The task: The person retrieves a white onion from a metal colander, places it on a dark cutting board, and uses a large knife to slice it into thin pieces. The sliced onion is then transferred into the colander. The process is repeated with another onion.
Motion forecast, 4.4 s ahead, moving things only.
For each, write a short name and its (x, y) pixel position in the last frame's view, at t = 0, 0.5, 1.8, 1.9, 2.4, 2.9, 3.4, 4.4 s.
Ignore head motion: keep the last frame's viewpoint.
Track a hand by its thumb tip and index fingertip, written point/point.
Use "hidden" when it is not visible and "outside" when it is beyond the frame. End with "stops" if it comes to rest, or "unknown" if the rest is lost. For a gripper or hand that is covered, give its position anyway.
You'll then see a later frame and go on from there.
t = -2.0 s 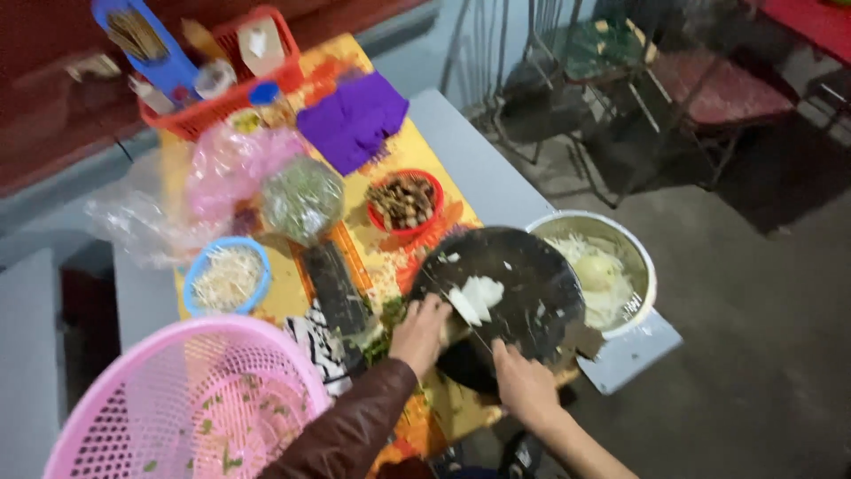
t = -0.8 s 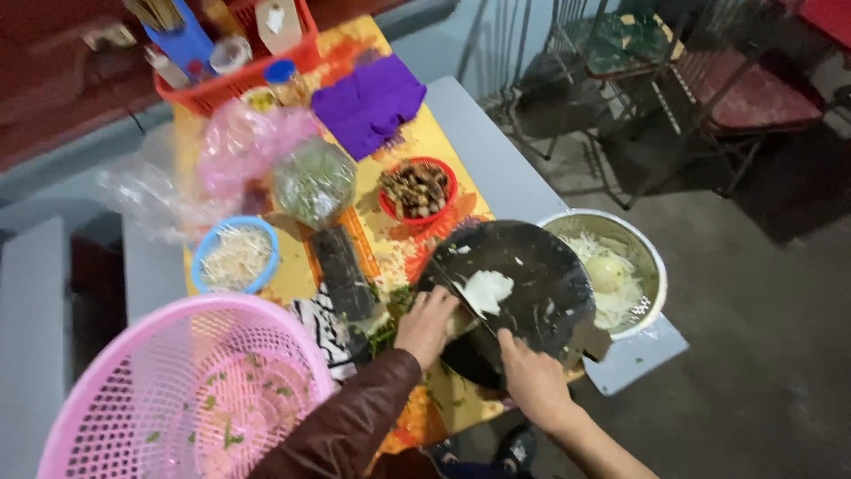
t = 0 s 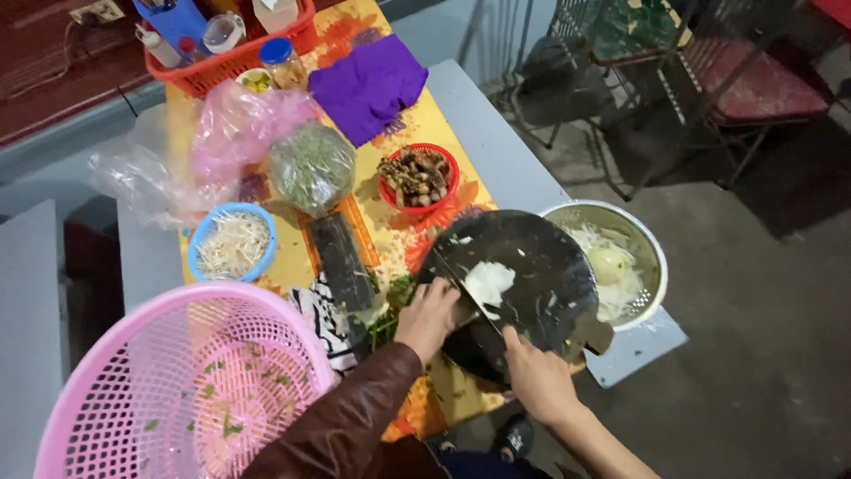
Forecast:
right hand: (517, 374)/(518, 358) (519, 376)/(518, 361) (521, 362)/(510, 355) (512, 353)/(510, 348) (511, 358)/(517, 356) (511, 358)/(512, 359) (520, 361)/(512, 358) (512, 364)/(518, 361)

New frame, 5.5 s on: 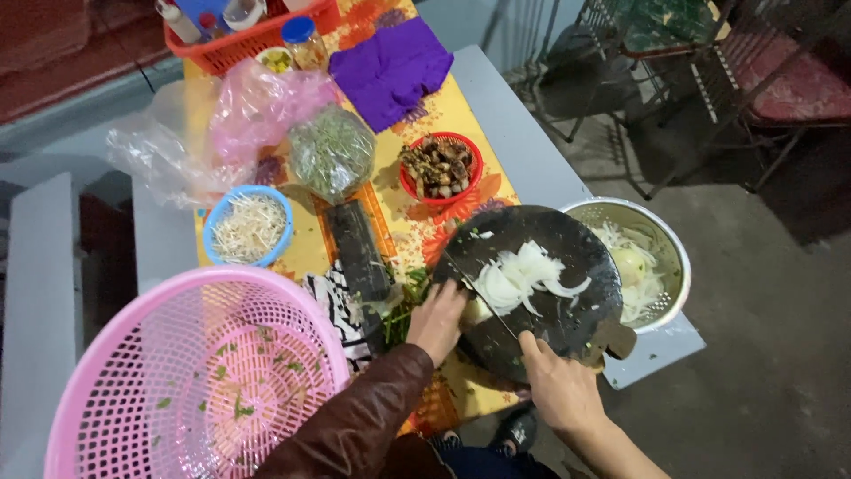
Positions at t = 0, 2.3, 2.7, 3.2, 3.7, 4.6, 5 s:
large cleaver knife: (491, 306) (741, 250) (487, 294) (494, 327) (478, 303) stops
peeled white onion piece: (472, 309) (472, 298) (459, 304) (458, 306) (457, 305) (459, 311) (454, 305)
left hand: (447, 318)/(459, 299) (529, 308)/(524, 278) (453, 313)/(465, 298) (436, 315)/(446, 308) (440, 317)/(450, 303) (451, 314)/(459, 299) (441, 316)/(451, 303)
right hand: (539, 375)/(529, 358) (694, 318)/(696, 301) (510, 355)/(525, 358) (553, 408)/(535, 397) (527, 366)/(517, 361) (506, 345)/(512, 347) (517, 363)/(511, 358)

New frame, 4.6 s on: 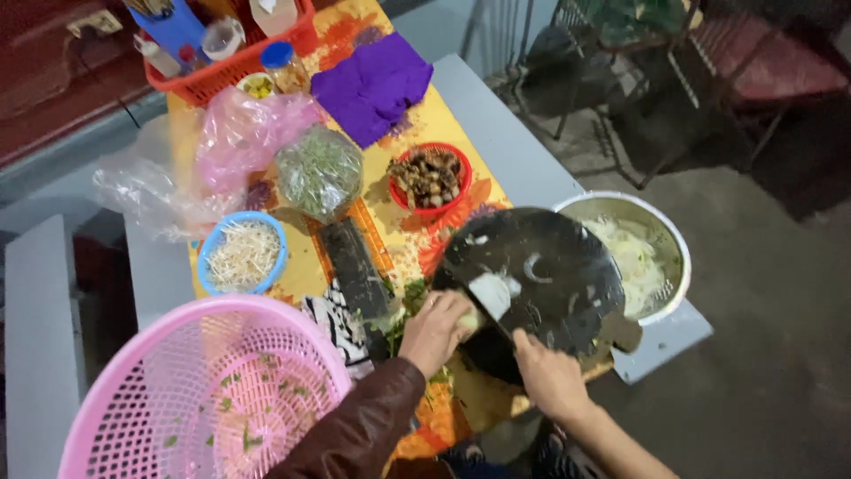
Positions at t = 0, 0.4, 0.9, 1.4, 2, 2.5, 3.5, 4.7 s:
left hand: (458, 324)/(466, 307) (448, 327)/(458, 312) (447, 329)/(455, 313) (447, 327)/(460, 311) (457, 323)/(462, 308) (453, 327)/(459, 312) (441, 327)/(452, 305) (454, 329)/(460, 310)
right hand: (517, 350)/(524, 352) (530, 368)/(524, 363) (532, 370)/(527, 370) (525, 359)/(520, 354) (509, 344)/(512, 342) (516, 357)/(515, 344) (512, 358)/(517, 352) (509, 356)/(516, 352)

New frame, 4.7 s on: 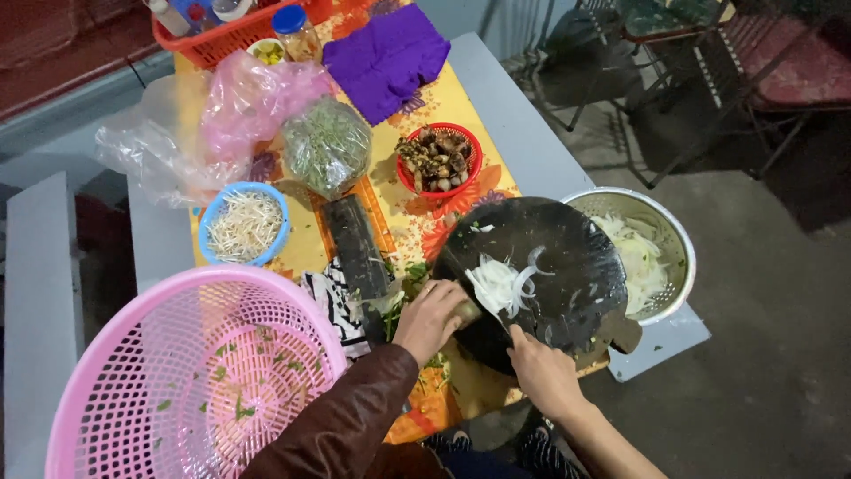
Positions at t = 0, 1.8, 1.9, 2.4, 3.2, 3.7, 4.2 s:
large cleaver knife: (485, 301) hidden (692, 225) (485, 323) (487, 330) (482, 322) (481, 320)
peeled white onion piece: (465, 310) (497, 296) (495, 300) (463, 317) stops
left hand: (462, 327)/(469, 308) (612, 279)/(610, 250) (518, 296)/(518, 285) (446, 329)/(453, 318) stops

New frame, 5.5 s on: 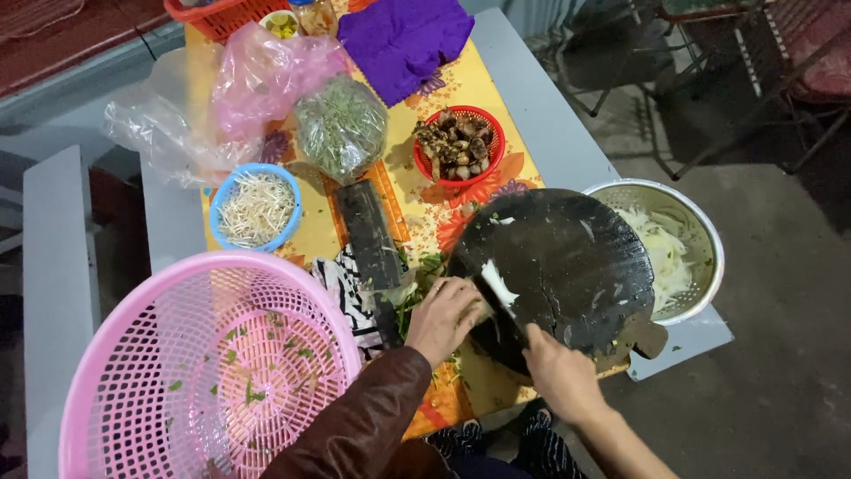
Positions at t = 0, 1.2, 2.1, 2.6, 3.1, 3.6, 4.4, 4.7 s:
large cleaver knife: (499, 303) (508, 310) (510, 322) (505, 309) (500, 298) (496, 296) (498, 309) (501, 304)
left hand: (477, 310)/(477, 303) (463, 321)/(475, 303) (451, 327)/(464, 315) (462, 327)/(469, 307) (477, 316)/(480, 301) (483, 315)/(481, 303) (466, 324)/(470, 311) (465, 326)/(469, 308)
right hand: (532, 350)/(536, 353) (549, 370)/(559, 371) (564, 393)/(562, 390) (547, 362)/(552, 361) (547, 345)/(546, 353) (536, 341)/(540, 342) (549, 363)/(544, 359) (546, 350)/(548, 354)

